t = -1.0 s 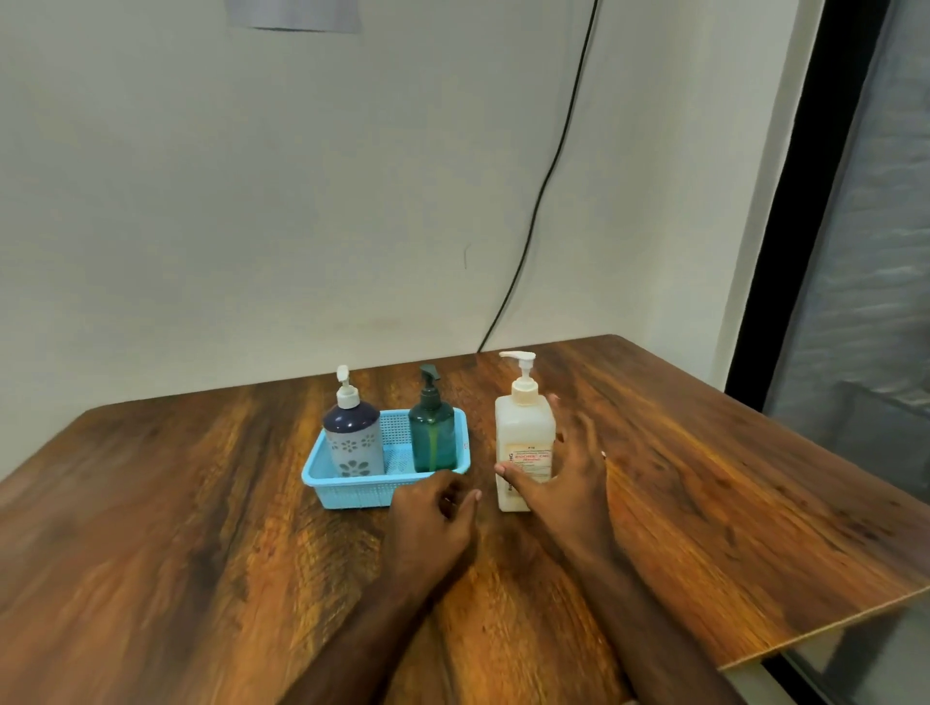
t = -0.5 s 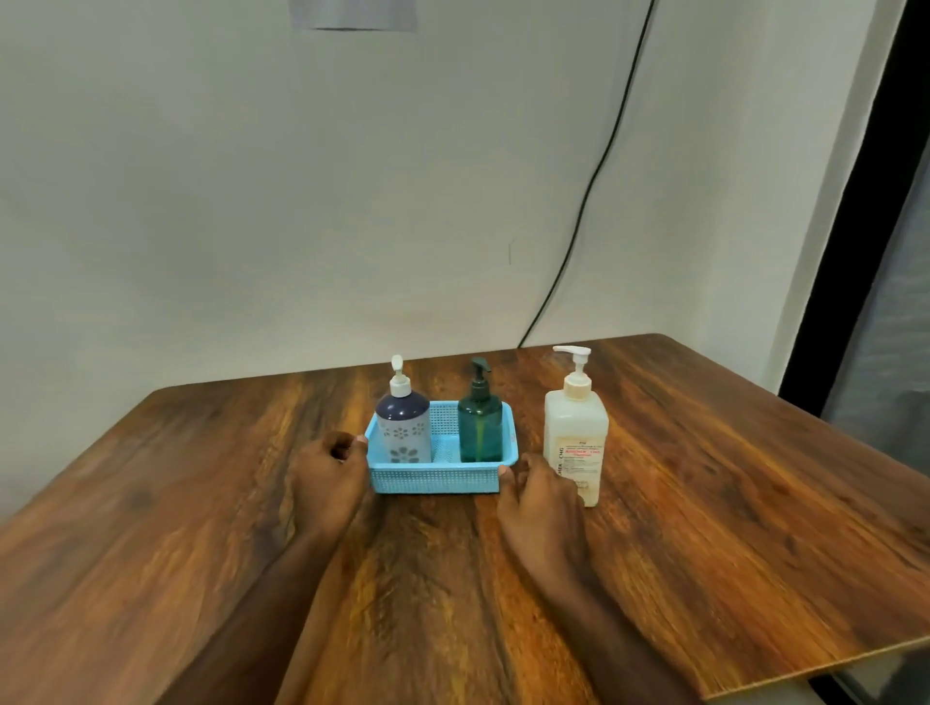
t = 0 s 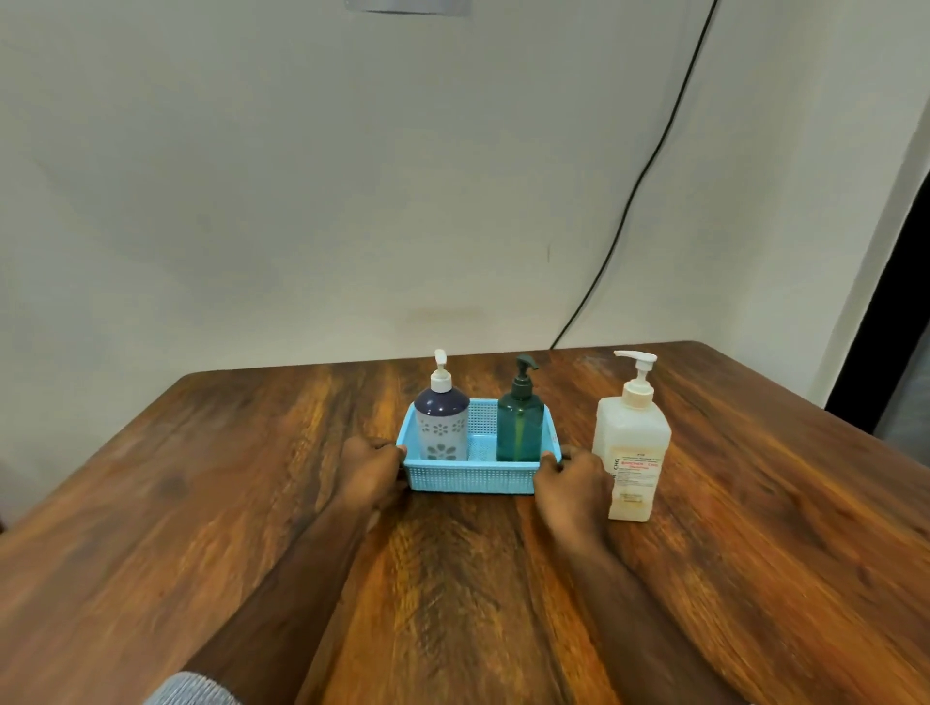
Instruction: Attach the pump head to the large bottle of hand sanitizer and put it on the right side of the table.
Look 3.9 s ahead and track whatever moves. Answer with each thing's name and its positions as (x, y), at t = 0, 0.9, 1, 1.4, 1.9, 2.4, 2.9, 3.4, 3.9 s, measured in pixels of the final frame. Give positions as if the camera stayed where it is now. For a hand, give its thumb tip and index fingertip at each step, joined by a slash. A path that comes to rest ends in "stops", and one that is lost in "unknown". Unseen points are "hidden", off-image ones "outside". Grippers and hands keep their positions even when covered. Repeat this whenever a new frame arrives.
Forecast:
light blue plastic basket holding two pump bottles: (478, 451) (440, 369) stops
large white hand sanitizer pump bottle: (631, 449) (631, 449) (631, 449) (631, 449) (631, 449) (631, 449) (633, 447) (714, 372) (709, 339)
left hand: (399, 452)/(407, 460) (391, 370)/(395, 374) (392, 368)/(394, 371) (391, 360)/(392, 373) (457, 401)/(455, 408) (541, 442)/(543, 450) (560, 434)/(560, 440) (627, 372)/(627, 381) (632, 352)/(632, 357)
right hand: (548, 450)/(557, 445) (489, 358)/(488, 361) (490, 358)/(489, 359) (490, 363)/(493, 365) (506, 433)/(503, 415) (608, 473)/(683, 450) (601, 461)/(673, 434) (690, 388)/(737, 367) (686, 349)/(723, 339)

